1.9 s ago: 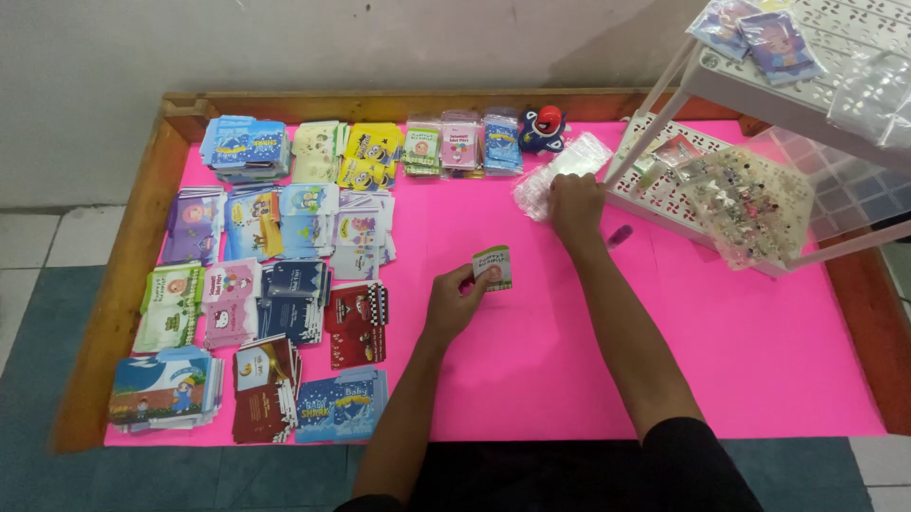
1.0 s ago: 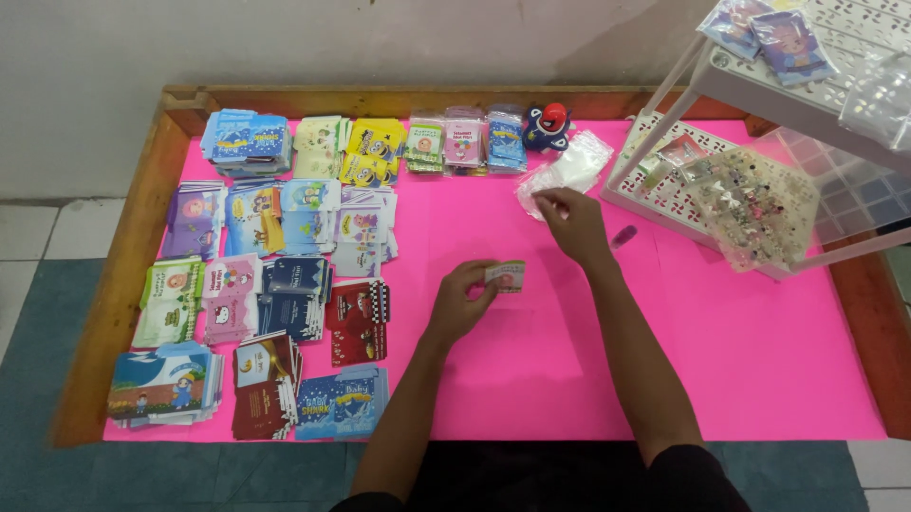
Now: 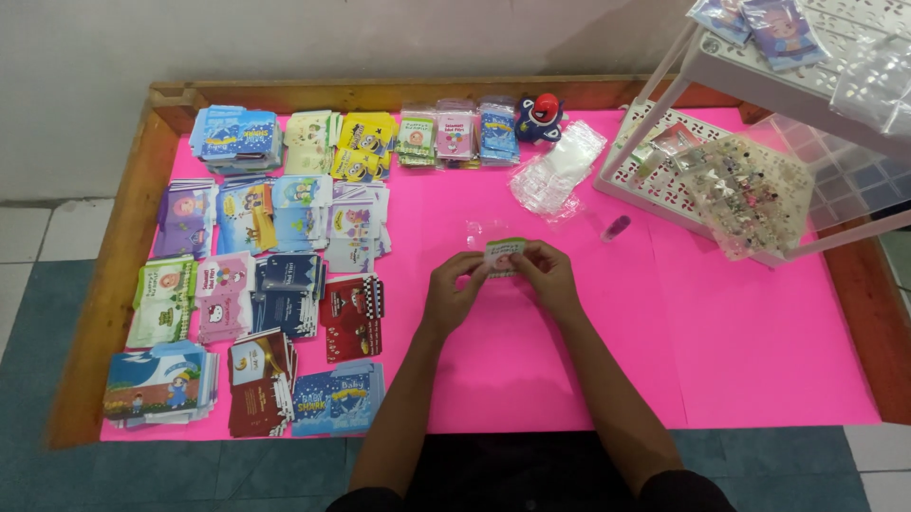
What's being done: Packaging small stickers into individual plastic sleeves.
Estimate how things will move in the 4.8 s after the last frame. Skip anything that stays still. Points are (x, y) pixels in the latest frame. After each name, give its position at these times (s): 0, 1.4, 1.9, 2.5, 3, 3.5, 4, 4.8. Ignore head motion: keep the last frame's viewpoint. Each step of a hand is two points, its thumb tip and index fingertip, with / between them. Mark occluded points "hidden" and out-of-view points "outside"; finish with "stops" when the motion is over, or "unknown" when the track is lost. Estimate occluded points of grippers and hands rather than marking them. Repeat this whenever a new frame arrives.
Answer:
green cartoon envelope: (505, 257) (524, 256) (518, 249) (509, 254) (513, 268) (494, 287) (497, 264) (482, 211)
clear plastic sleeve: (488, 239) (481, 262) (495, 288) (500, 280) (506, 278) (494, 284) (497, 256) (482, 205)
left hand: (486, 266)/(492, 264) (484, 265)/(483, 258) (498, 275)/(497, 268) (490, 271)/(491, 262) (494, 276)/(497, 266) (485, 266)/(486, 246) (482, 266)/(482, 260) (458, 250)/(464, 244)
right hand: (510, 261)/(511, 260) (534, 252)/(538, 256) (527, 251)/(533, 257) (509, 255)/(514, 259) (517, 256)/(519, 242) (499, 277)/(500, 262) (520, 258)/(549, 212) (497, 230)/(498, 215)

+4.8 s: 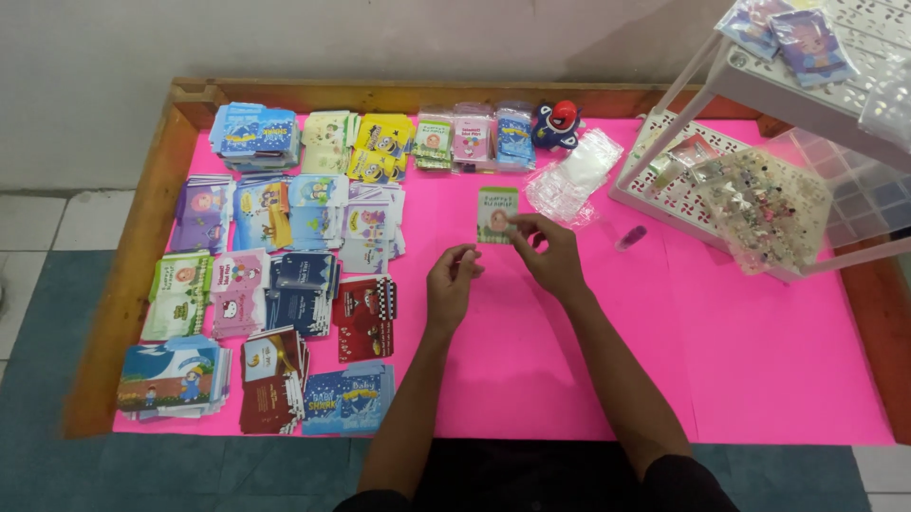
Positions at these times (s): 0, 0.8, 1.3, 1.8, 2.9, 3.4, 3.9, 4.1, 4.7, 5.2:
green cartoon envelope: (497, 216) (431, 140) stops
clear plastic sleeve: (497, 210) (431, 136) stops
pink Hello Kitty envelope: (239, 293) (239, 293) (239, 293) (239, 293) (239, 293) (239, 293) (239, 293) (238, 285) (460, 252) (518, 255)
left hand: (470, 255)/(475, 248) (479, 265)/(483, 258) (481, 267)/(488, 260) (494, 278)/(498, 276) (231, 285)/(199, 293) (204, 301)/(188, 294) (258, 279)/(211, 286) (254, 278)/(214, 288) (466, 280)/(423, 224) (517, 288)/(472, 223)
right hand: (509, 236)/(511, 221) (440, 153)/(439, 145) (499, 259)/(492, 250) (510, 276)/(502, 269) (504, 283)/(499, 273) (506, 281)/(499, 271) (507, 280)/(500, 271) (506, 279)/(499, 269) (508, 290)/(502, 252) (538, 264)/(539, 258)

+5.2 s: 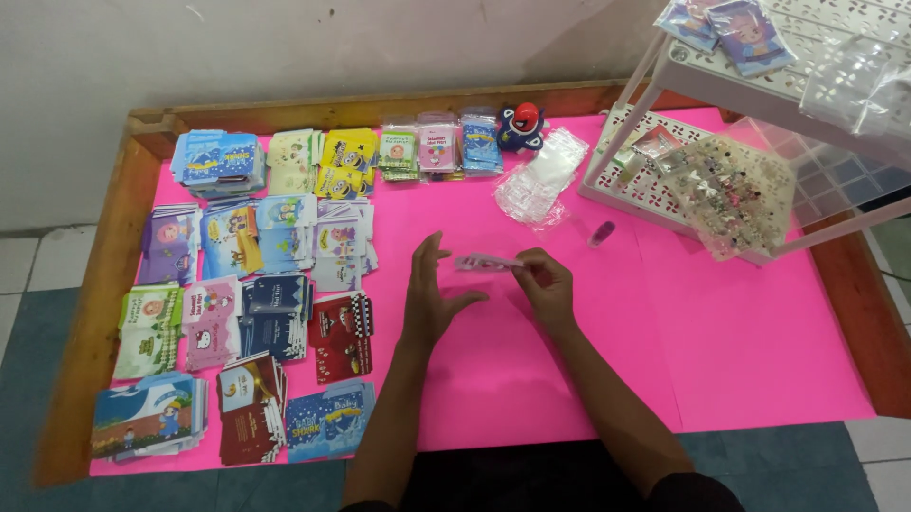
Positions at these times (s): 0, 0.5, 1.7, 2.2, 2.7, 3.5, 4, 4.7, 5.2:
pink Hello Kitty envelope: (485, 263) (465, 262) (464, 265) (465, 265) (460, 265) (485, 273) stops
left hand: (490, 295)/(440, 234) (473, 292)/(470, 289) (466, 297)/(464, 284) (455, 293)/(458, 280) (466, 309)/(480, 296) (469, 301)/(464, 302) (472, 294)/(464, 295) (471, 297)/(454, 256) (446, 284)/(443, 276)
right hand: (511, 268)/(512, 263) (483, 294)/(483, 284) (483, 293)/(484, 279) (506, 288)/(490, 270) (512, 293)/(489, 262) (488, 305)/(490, 301) (484, 295)/(490, 293) (492, 292)/(494, 283) (490, 291)/(496, 282)

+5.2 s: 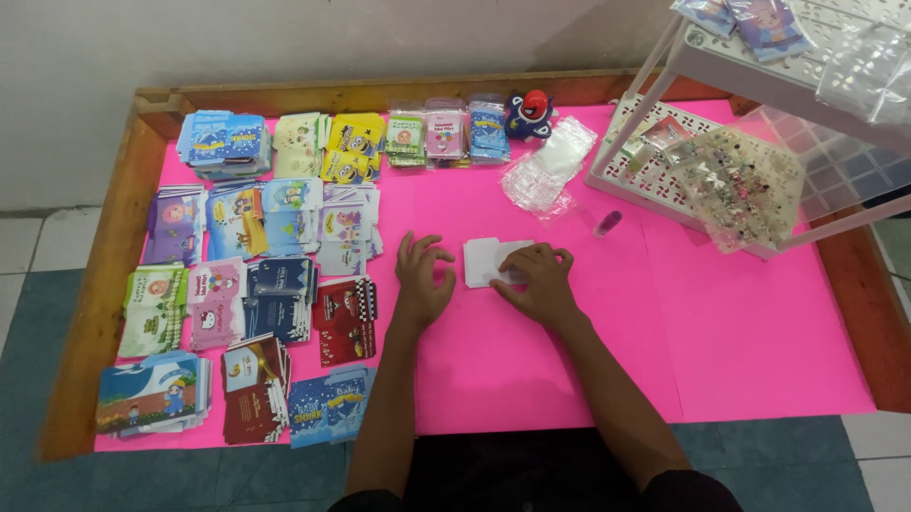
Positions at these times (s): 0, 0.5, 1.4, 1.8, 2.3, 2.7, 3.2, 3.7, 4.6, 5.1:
purple and white glue stick: (606, 223) (606, 223) (606, 223) (576, 229) (496, 288) (497, 288) (523, 265) (508, 277) (497, 295) (517, 271)
left hand: (452, 272)/(449, 264) (470, 279)/(471, 262) (482, 283)/(463, 267) (476, 266)/(459, 252) (472, 267)/(467, 257) (466, 264)/(454, 225) (458, 267)/(463, 247) (461, 264)/(459, 256) stops
right hand: (496, 280)/(502, 272) (480, 283)/(495, 269) (591, 229)/(625, 213) (564, 239)/(574, 223) (500, 300)/(494, 286) (503, 299)/(490, 283) (517, 273)/(516, 242) (499, 281)/(504, 267) (483, 301)/(489, 287) (507, 275)/(512, 264)

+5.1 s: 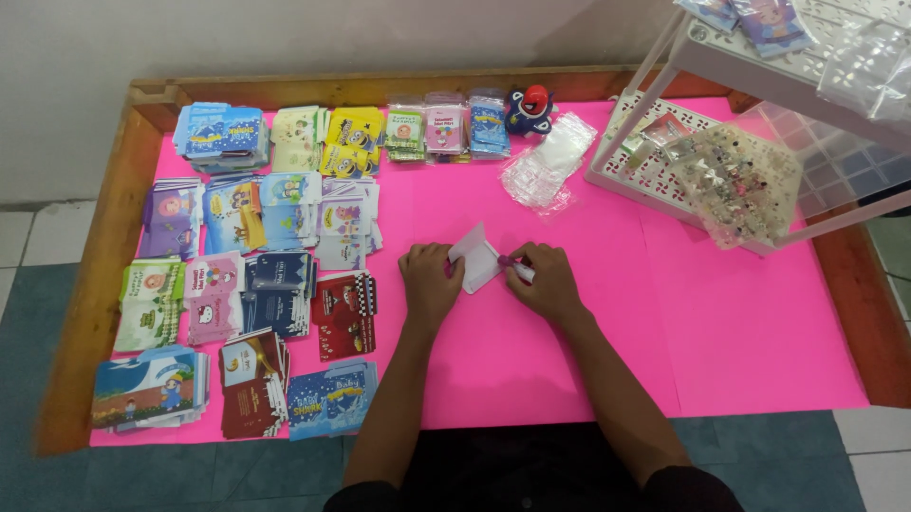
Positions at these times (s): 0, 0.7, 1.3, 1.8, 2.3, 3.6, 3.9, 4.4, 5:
purple and white glue stick: (518, 267) (523, 269) (522, 270) (519, 270) (510, 246) (625, 230) stops
left hand: (460, 259)/(456, 252) (462, 259)/(455, 251) (462, 259)/(455, 252) (461, 259)/(455, 252) (461, 261)/(457, 253) (488, 273)/(490, 265) (487, 274)/(493, 261) (486, 277)/(486, 259) (468, 275)/(468, 260)
right hand: (508, 272)/(513, 260) (514, 274)/(518, 262) (511, 275)/(517, 266) (509, 274)/(515, 266) (504, 254)/(505, 231) (601, 227)/(631, 210) (601, 221)/(656, 205) (496, 276)/(483, 248) (493, 277)/(483, 250)

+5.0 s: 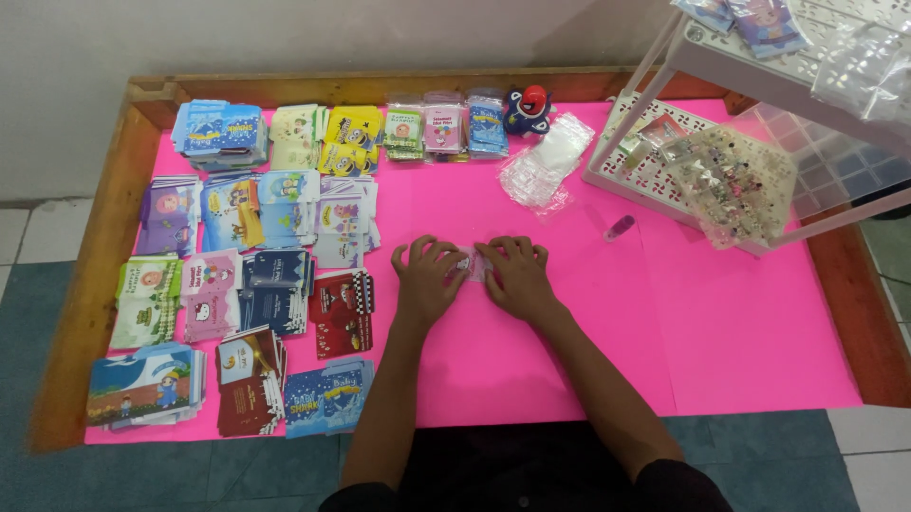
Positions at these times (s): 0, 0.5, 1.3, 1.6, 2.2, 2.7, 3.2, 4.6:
pink Hello Kitty envelope: (473, 265) (476, 272) (480, 263) (477, 258) (476, 255) (481, 262) (485, 261) (522, 244)
clear plastic sleeve: hidden hidden hidden hidden hidden (514, 201) (490, 234) (484, 253)
left hand: (465, 274)/(464, 259) (468, 279)/(473, 272) (474, 265)/(473, 275) (475, 265)/(471, 273) (474, 263)/(471, 272) (481, 267)/(477, 266) (485, 268)/(481, 265) (481, 266)/(481, 259)
right hand: (489, 275)/(479, 248) (485, 275)/(483, 252) (493, 266)/(492, 254) (493, 265)/(491, 264) (536, 184)/(545, 173) (521, 199)/(521, 198) (509, 245)/(511, 228) (535, 247)/(536, 248)

